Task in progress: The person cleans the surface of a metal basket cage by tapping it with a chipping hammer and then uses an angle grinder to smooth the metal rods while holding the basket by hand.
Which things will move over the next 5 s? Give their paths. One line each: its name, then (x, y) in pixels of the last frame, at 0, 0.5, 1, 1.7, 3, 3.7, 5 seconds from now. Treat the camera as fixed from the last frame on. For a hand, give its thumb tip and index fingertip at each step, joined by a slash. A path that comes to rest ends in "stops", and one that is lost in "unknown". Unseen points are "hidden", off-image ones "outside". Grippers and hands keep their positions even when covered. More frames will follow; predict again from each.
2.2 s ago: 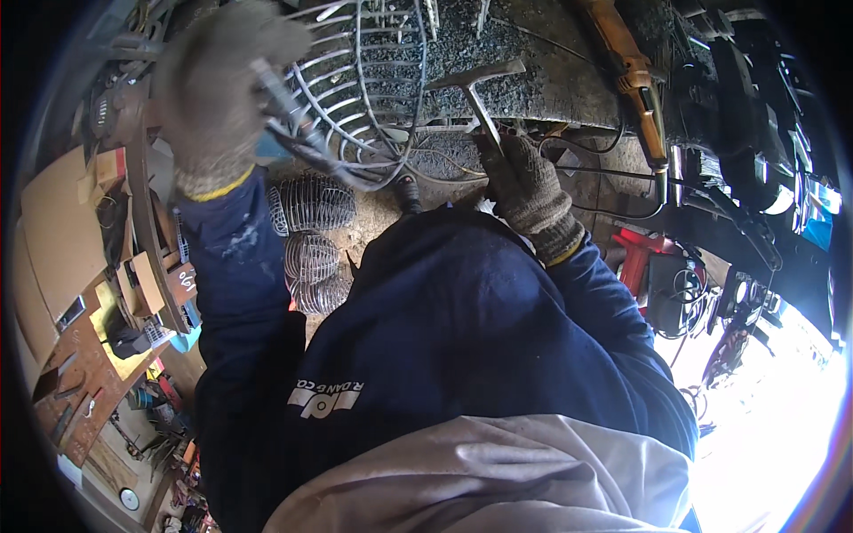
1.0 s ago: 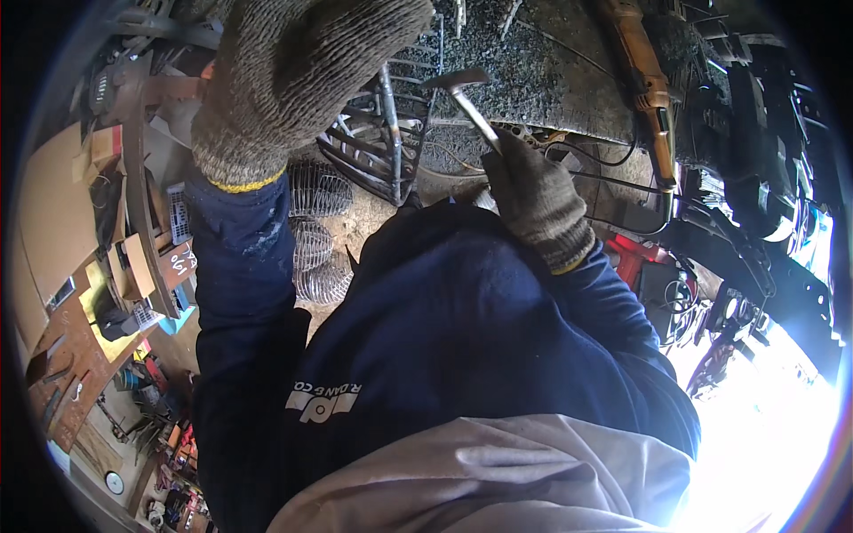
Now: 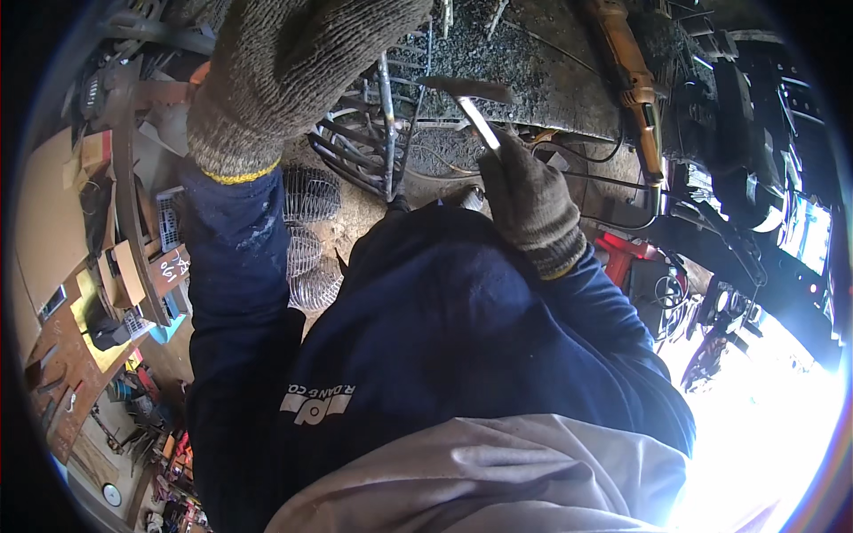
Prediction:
curved welded metal basket cage: (372, 113) (370, 114) (373, 110) (370, 110) (364, 109) (367, 108) (307, 120)
left hand: (234, 6)/outside outside outside outside outside (315, 0)/outside (291, 10)/(298, 20)
right hand: (480, 164)/(483, 136) (483, 162)/(489, 125) (488, 162)/(487, 131) (486, 161)/(485, 128) (476, 164)/(479, 129) (480, 159)/(479, 134) (473, 171)/(472, 156)

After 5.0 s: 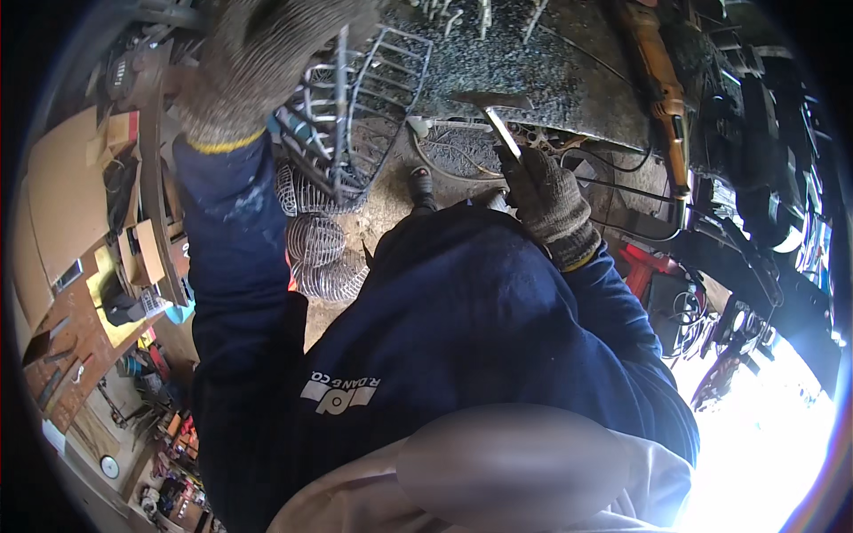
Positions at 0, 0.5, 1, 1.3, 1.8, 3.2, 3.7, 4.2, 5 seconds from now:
curved welded metal basket cage: (346, 109) (329, 104) (336, 102) (336, 102) (333, 101) (323, 109) (326, 118) (331, 108) (334, 97)
steel chipping hammer: (507, 136) (485, 142) (472, 137) (474, 135) (471, 141) (479, 127) (470, 129) (455, 150) (475, 123)
left hand: outside/(340, 11) outside outside outside outside outside outside (408, 2)/outside outside
right hand: (505, 172)/(504, 156) (479, 169)/(479, 149) (474, 173)/(479, 156) (475, 169)/(478, 154) (477, 166)/(481, 152) (471, 178)/(468, 152) (458, 166)/(469, 158) (460, 183)/(468, 159) (473, 162)/(479, 145)

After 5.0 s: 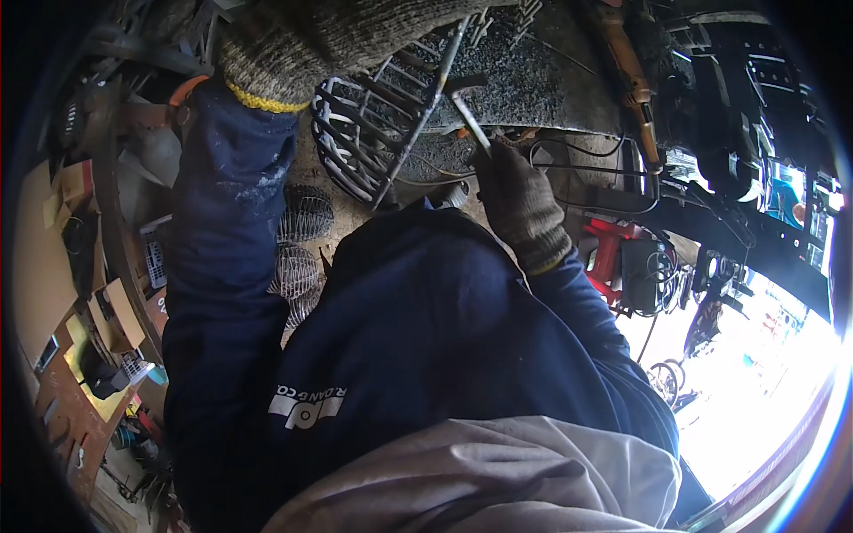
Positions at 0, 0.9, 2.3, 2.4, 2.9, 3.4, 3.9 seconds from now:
steel chipping hammer: (476, 129) (473, 137) (495, 142) (474, 142) (484, 150) (480, 141) (476, 143)

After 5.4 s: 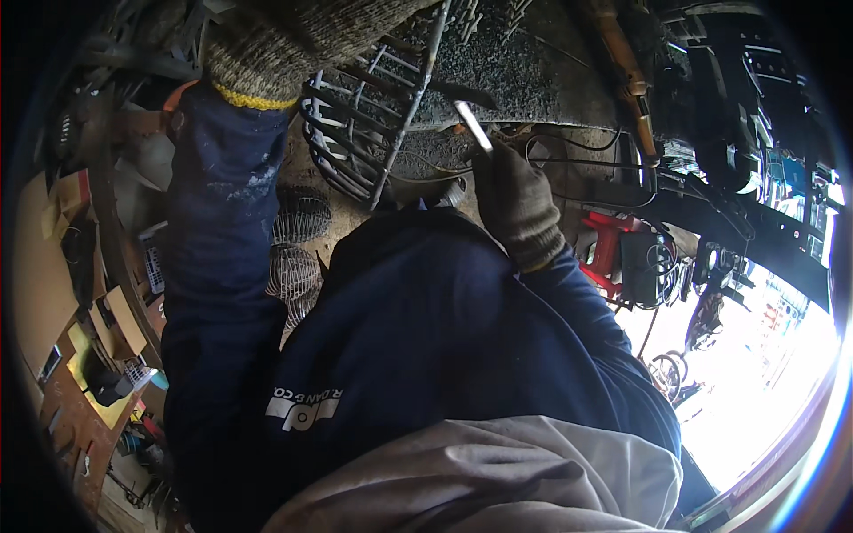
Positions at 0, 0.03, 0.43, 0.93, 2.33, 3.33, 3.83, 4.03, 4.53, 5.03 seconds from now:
steel chipping hammer: (478, 133) (473, 133) (473, 125) (471, 122) (478, 131) (486, 113) (481, 108) (472, 115) (482, 102) (472, 109)
right hand: (471, 160)/(480, 150) (472, 160)/(481, 150) (475, 157)/(480, 152) (476, 153)/(479, 148) (473, 159)/(479, 148) (481, 146)/(484, 143) (481, 144)/(486, 140) (481, 146)/(483, 144) (479, 139)/(485, 133) (482, 148)/(482, 139)

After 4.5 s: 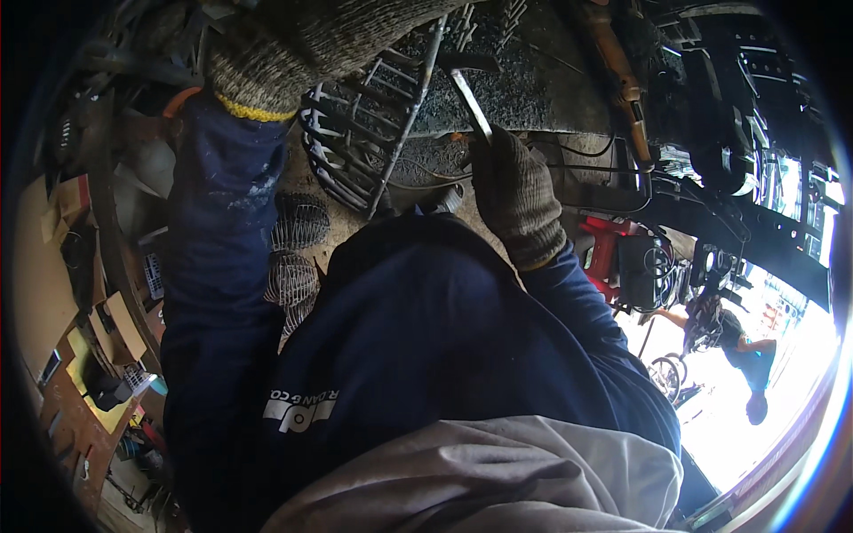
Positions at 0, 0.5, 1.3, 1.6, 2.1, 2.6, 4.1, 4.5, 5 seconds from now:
curved welded metal basket cage: (365, 120) (363, 117) (365, 118) (365, 114) (369, 114) (375, 111) (373, 115) (348, 116) (276, 112)
steel chipping hammer: (477, 112) (467, 118) (476, 116) (477, 120) (470, 120) (465, 125) (474, 114) (495, 113) (540, 109)
left hand: outside outside outside outside outside outside outside outside/(325, 2) (192, 100)/(197, 98)
right hand: (474, 149)/(480, 143) (477, 157)/(478, 148) (471, 156)/(478, 148) (470, 158)/(476, 143) (469, 159)/(476, 148) (467, 160)/(478, 154) (470, 156)/(477, 150) (487, 151)/(490, 148) (541, 143)/(548, 123)

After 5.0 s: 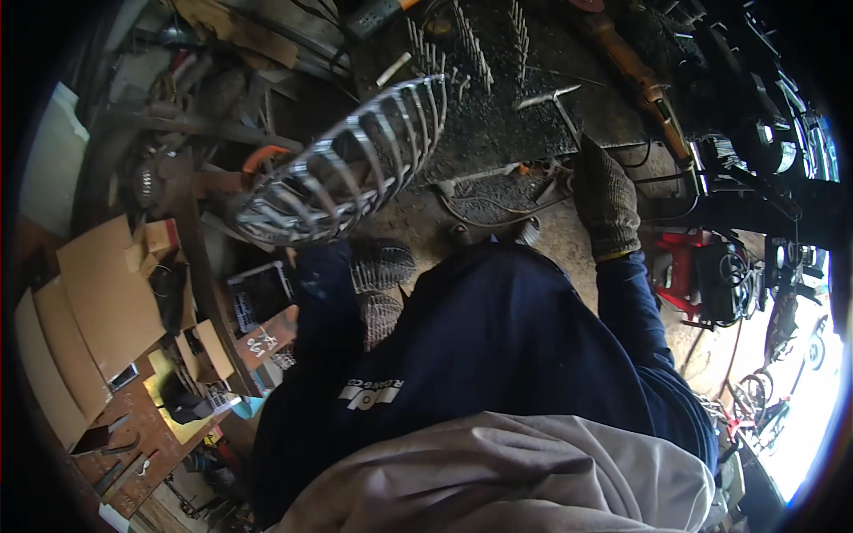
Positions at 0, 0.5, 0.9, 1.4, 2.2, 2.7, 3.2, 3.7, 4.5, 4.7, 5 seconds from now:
curved welded metal basket cage: (346, 167) (351, 146) (395, 154) (462, 146) (486, 174) (480, 177) (464, 175) (465, 181) (447, 169) (438, 168) (435, 168)
steel chipping hammer: (573, 131) (569, 139) (586, 156) stops
left hand: (271, 159)/(275, 158) (335, 189)/(334, 168) (400, 193)/(388, 162) (428, 183)/(417, 151) (376, 192)/(366, 174) (336, 195)/(357, 176) (346, 188)/(362, 173) (325, 193)/(347, 181) (303, 195)/(337, 169) (314, 193)/(323, 169) (303, 196)/(333, 164)
right hand: (581, 163)/(584, 142) (576, 161)/(586, 139) (533, 216)/(508, 153) (591, 163)/(507, 125) (623, 172)/(534, 128) (603, 178)/(534, 147) (560, 190)/(504, 157) (494, 191)/(497, 157) (508, 199)/(491, 168) (503, 203)/(491, 180) (499, 205)/(484, 191)

